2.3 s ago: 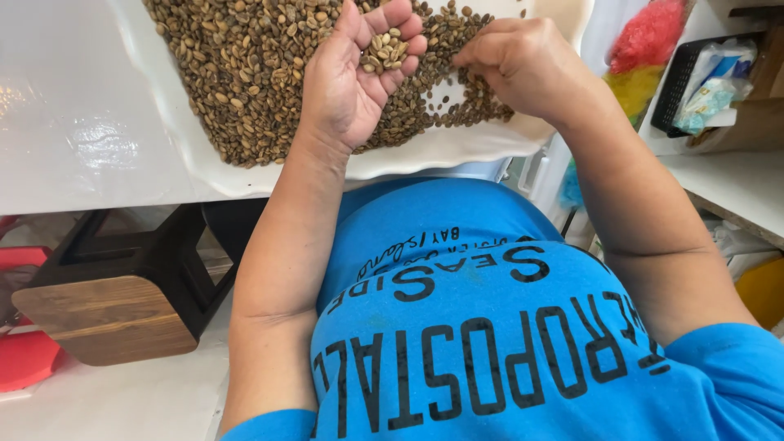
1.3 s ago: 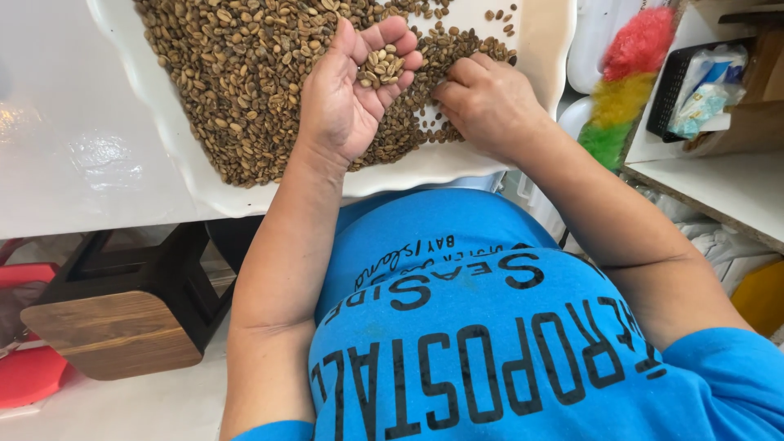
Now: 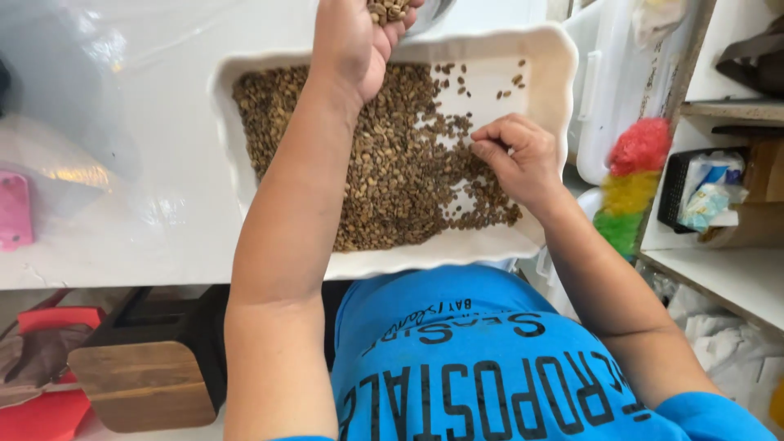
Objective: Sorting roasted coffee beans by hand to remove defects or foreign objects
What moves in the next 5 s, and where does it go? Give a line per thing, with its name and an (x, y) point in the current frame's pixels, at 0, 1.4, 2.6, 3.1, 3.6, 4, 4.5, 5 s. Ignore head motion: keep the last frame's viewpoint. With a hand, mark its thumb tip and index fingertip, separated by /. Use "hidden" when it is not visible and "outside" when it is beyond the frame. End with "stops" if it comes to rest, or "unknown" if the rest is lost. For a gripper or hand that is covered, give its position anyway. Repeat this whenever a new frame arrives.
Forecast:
left hand: outside (498, 189)/(484, 132) (459, 152)/(453, 111) (488, 220)/(514, 166) (441, 203)/(430, 136) (443, 200)/(430, 134) (445, 196)/(430, 134) (446, 194)/(431, 133)
right hand: (474, 142)/(476, 140) (500, 141)/(490, 121) (532, 114)/(525, 115) (520, 142)/(518, 136) (510, 164)/(492, 124) (480, 157)/(462, 124) (481, 118)/(468, 106) (455, 117)/(457, 120)

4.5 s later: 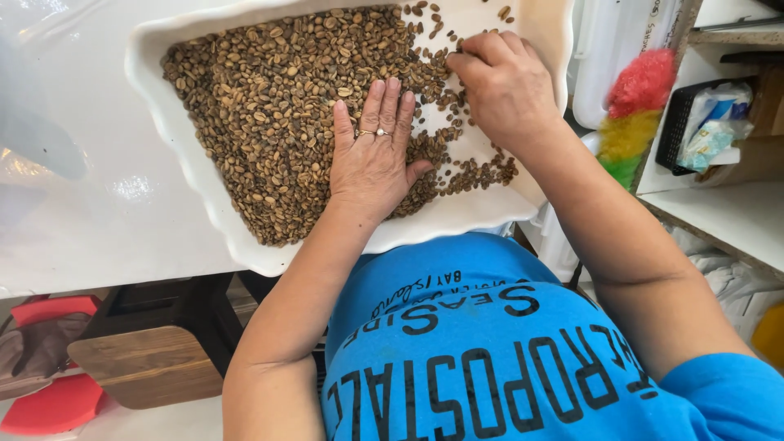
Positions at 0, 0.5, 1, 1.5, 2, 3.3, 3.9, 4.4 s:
left hand: (432, 163)/(410, 93) (433, 162)/(411, 92) (434, 160)/(413, 91) (426, 152)/(412, 103) (382, 153)/(389, 121) (365, 129)/(399, 125) (353, 127)/(388, 118) (355, 125)/(389, 115)
right hand: (467, 69)/(452, 56) (437, 71)/(439, 74) (435, 62)/(428, 60) (422, 73)/(432, 75) (447, 117)/(435, 109) (441, 134)/(442, 140) (429, 147)/(430, 136) (437, 139)/(443, 149)

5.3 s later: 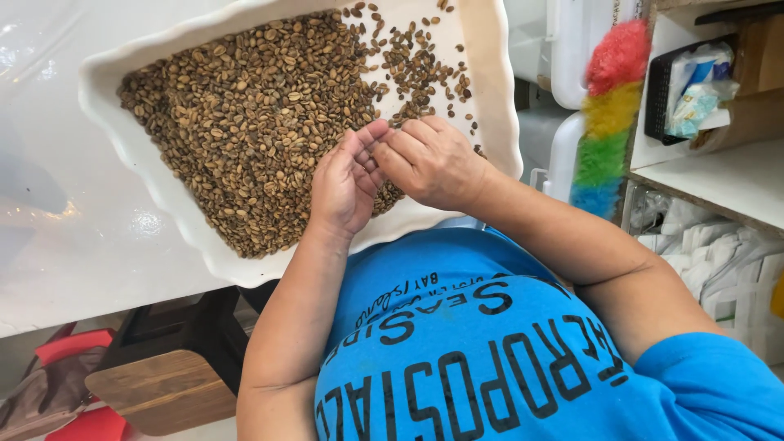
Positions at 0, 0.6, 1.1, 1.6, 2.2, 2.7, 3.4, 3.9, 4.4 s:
small bunch of pale coffee beans: (371, 159) (373, 156) (374, 153) (355, 142) (346, 142) (302, 145) (301, 148) (314, 146) (305, 143)
left hand: (348, 131)/(381, 125) (381, 144)/(383, 116) (357, 134)/(376, 120) (335, 128)/(358, 113) (323, 130)/(345, 113) (276, 135)/(298, 113) (273, 138)/(294, 114) (285, 134)/(312, 113) (274, 134)/(301, 111)
right hand: (380, 151)/(379, 148) (408, 126)/(410, 129) (384, 156)/(377, 155) unknown

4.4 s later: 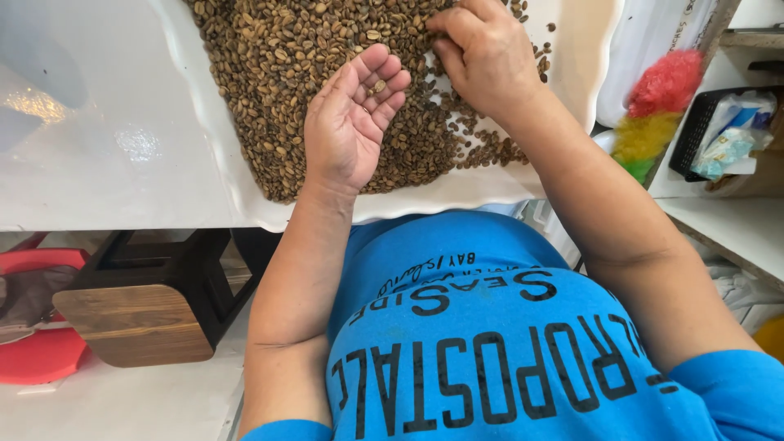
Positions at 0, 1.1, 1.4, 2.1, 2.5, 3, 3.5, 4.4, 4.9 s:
small bunch of pale coffee beans: (379, 87) (371, 85) (370, 87) (364, 90) (364, 99) (362, 105) (391, 116) (363, 111) (377, 122)
left hand: (351, 68)/(383, 51) (343, 69)/(375, 49) (342, 72)/(374, 52) (333, 74)/(365, 54) (335, 84)/(366, 62) (334, 91)/(363, 69) (362, 93)/(398, 81) (334, 93)/(368, 78) (349, 99)/(386, 87)
right hand: (442, 39)/(435, 25) (460, 20)/(455, 17) (444, 32)/(433, 27) (452, 106)/(437, 103) (440, 120)/(430, 113) (442, 100)/(438, 89) (413, 109)/(402, 106) (393, 141)/(399, 128) (396, 127)/(393, 121)

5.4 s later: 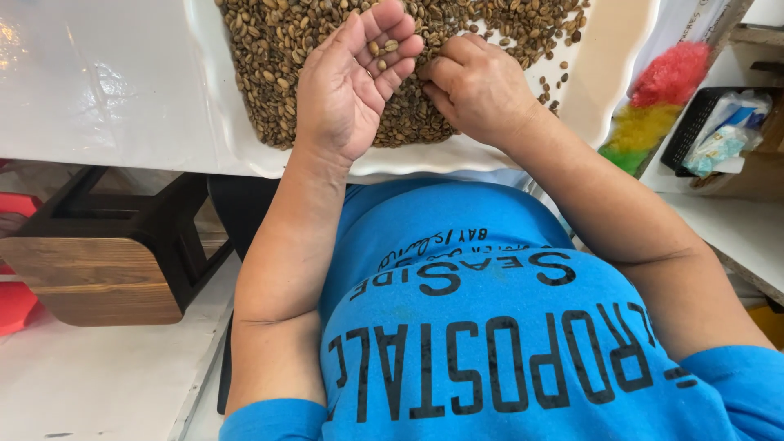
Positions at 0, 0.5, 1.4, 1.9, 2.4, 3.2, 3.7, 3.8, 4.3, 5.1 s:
small bunch of pale coffee beans: (383, 51) (404, 70) (404, 65) (397, 58) (399, 63) (419, 80) (429, 83) (430, 81) (431, 69) (434, 67)
left hand: (358, 21)/(398, 11) (376, 31)/(419, 27) (379, 34)/(423, 29) (373, 29)/(414, 21) (376, 32)/(416, 23) (402, 50)/(436, 48) (389, 26)/(466, 36) (390, 26)/(468, 34) (383, 20)/(446, 28) (398, 26)/(449, 28)
right hand: (425, 86)/(427, 71) (426, 59)/(425, 50) (435, 61)/(432, 57) (463, 111)/(453, 99) (450, 108)/(459, 103) (470, 64)/(466, 61) (442, 77)/(441, 63) (441, 69)/(440, 70) (513, 49)/(510, 52) outside

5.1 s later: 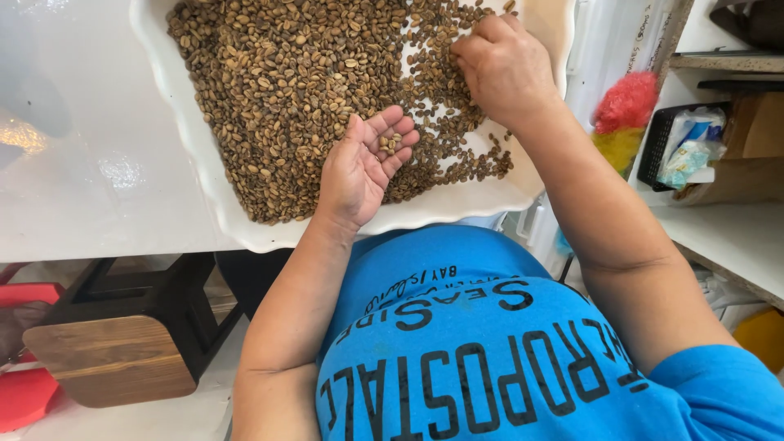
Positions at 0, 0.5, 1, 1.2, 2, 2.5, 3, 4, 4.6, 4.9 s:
small bunch of pale coffee beans: (390, 143) (514, 190) (405, 146) (398, 148) (404, 128) (406, 118) stops
left hand: (353, 117)/(399, 110) (509, 153)/(535, 172) (376, 122)/(415, 116) (368, 122)/(407, 115) (376, 99)/(415, 97) (378, 89)/(418, 88) stops
right hand: (457, 52)/(455, 47) (590, 171)/(594, 170) (490, 54)/(480, 56) (464, 54)/(463, 54) (460, 61)/(458, 68) (457, 59)/(463, 65) (452, 55)/(451, 49) (419, 27)/(421, 22) (419, 32)/(419, 19) (428, 23)/(437, 36)

